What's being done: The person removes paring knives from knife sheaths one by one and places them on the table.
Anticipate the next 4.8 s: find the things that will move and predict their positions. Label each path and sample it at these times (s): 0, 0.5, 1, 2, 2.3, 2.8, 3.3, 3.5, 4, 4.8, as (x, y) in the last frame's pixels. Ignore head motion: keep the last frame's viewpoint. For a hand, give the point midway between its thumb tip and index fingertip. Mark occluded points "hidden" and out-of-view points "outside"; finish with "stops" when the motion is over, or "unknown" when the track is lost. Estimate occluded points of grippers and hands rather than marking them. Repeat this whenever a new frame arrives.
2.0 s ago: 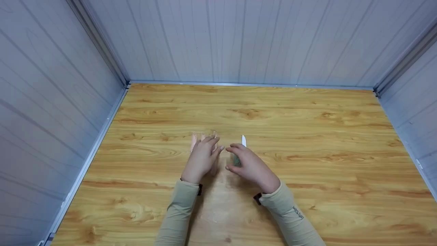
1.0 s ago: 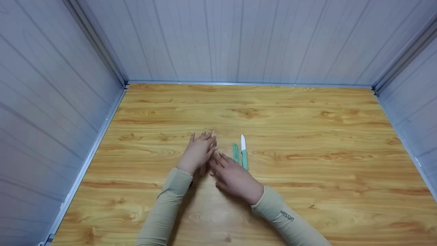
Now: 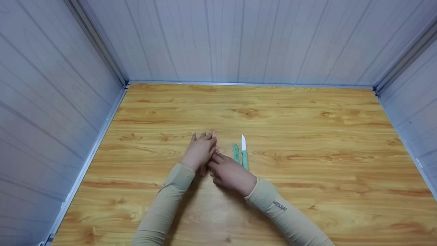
pink paring knife with white blade: (214, 154) (214, 154) (214, 154) (215, 153) (216, 153) (217, 153) (220, 153) (221, 152) (226, 151) (238, 147)
pink knife sheath: (214, 141) (214, 141) (214, 142) (215, 141) (215, 141) (215, 141) (216, 140) (217, 141) (220, 143) (227, 148)
left hand: (215, 140) (215, 141) (210, 147) (210, 144) (214, 142) (216, 149) (213, 144) (213, 144) (217, 144) (229, 147)
right hand: (208, 169) (208, 169) (207, 166) (212, 169) (214, 169) (216, 169) (219, 166) (220, 166) (227, 163) (243, 152)

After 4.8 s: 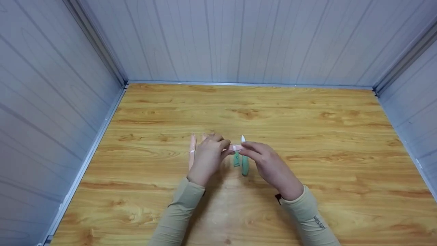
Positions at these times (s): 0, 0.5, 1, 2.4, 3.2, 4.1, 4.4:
pink paring knife with white blade: (238, 148) (243, 146) (247, 143) (257, 141) (260, 142) stops
pink knife sheath: (227, 148) (232, 147) (237, 145) (248, 142) hidden hidden hidden
left hand: (229, 148) (234, 148) (239, 145) (252, 139) (255, 140) stops
right hand: (243, 153) (248, 148) (252, 146) (259, 140) stops

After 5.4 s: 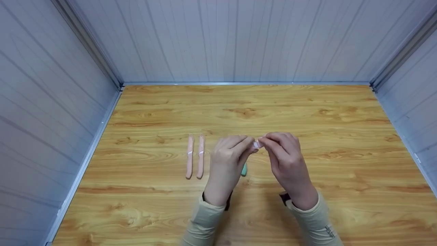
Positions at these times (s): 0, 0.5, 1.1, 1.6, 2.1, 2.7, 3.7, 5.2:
pink paring knife with white blade: (259, 143) (260, 143) (261, 144) (263, 143) (264, 144) (265, 143) (267, 144) (274, 141)
right hand: (260, 141) (261, 141) (262, 142) (263, 141) (264, 141) (266, 141) (267, 141) (274, 139)

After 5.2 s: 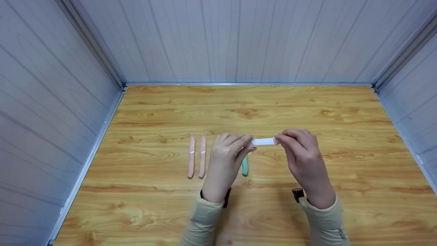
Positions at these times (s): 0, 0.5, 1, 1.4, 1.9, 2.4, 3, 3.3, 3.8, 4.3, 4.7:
pink paring knife with white blade: (276, 141) (284, 137) (283, 136) (284, 134) (281, 135) (278, 136) (274, 140) (272, 142) (271, 147) (270, 150) (268, 151)
pink knife sheath: (248, 143) (241, 140) (242, 141) (241, 139) (244, 145) (248, 145) (254, 146) (253, 146) (255, 148) (257, 153) (257, 154)
left hand: (252, 142) (245, 138) (245, 138) (242, 136) (245, 144) (253, 145) (252, 141) (251, 140) (253, 143) (254, 148) (254, 149)
right hand: (276, 138) (283, 135) (283, 133) (282, 132) (277, 135) (273, 137) (267, 140) (265, 142) (265, 144) (265, 148) (265, 148)

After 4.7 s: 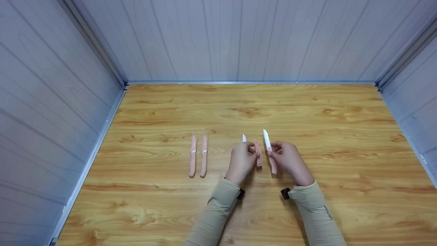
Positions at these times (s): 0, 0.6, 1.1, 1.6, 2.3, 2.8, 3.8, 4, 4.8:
left hand: (255, 149) (255, 149) (254, 151) (255, 149) (254, 151) (254, 150) (254, 145) (253, 144) (245, 145)
right hand: (266, 148) (265, 150) (263, 152) (263, 151) (263, 151) (264, 151) (267, 144) (262, 144) (245, 151)

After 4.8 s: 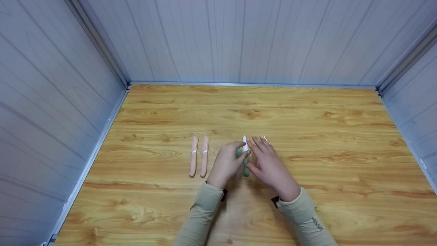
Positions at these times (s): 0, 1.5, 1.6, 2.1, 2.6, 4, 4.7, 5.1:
left hand: (246, 146) (213, 142) (211, 142) (205, 141) (206, 142) (204, 142) stops
right hand: (245, 151) (216, 169) (213, 171) (206, 173) (203, 172) (199, 167) stops

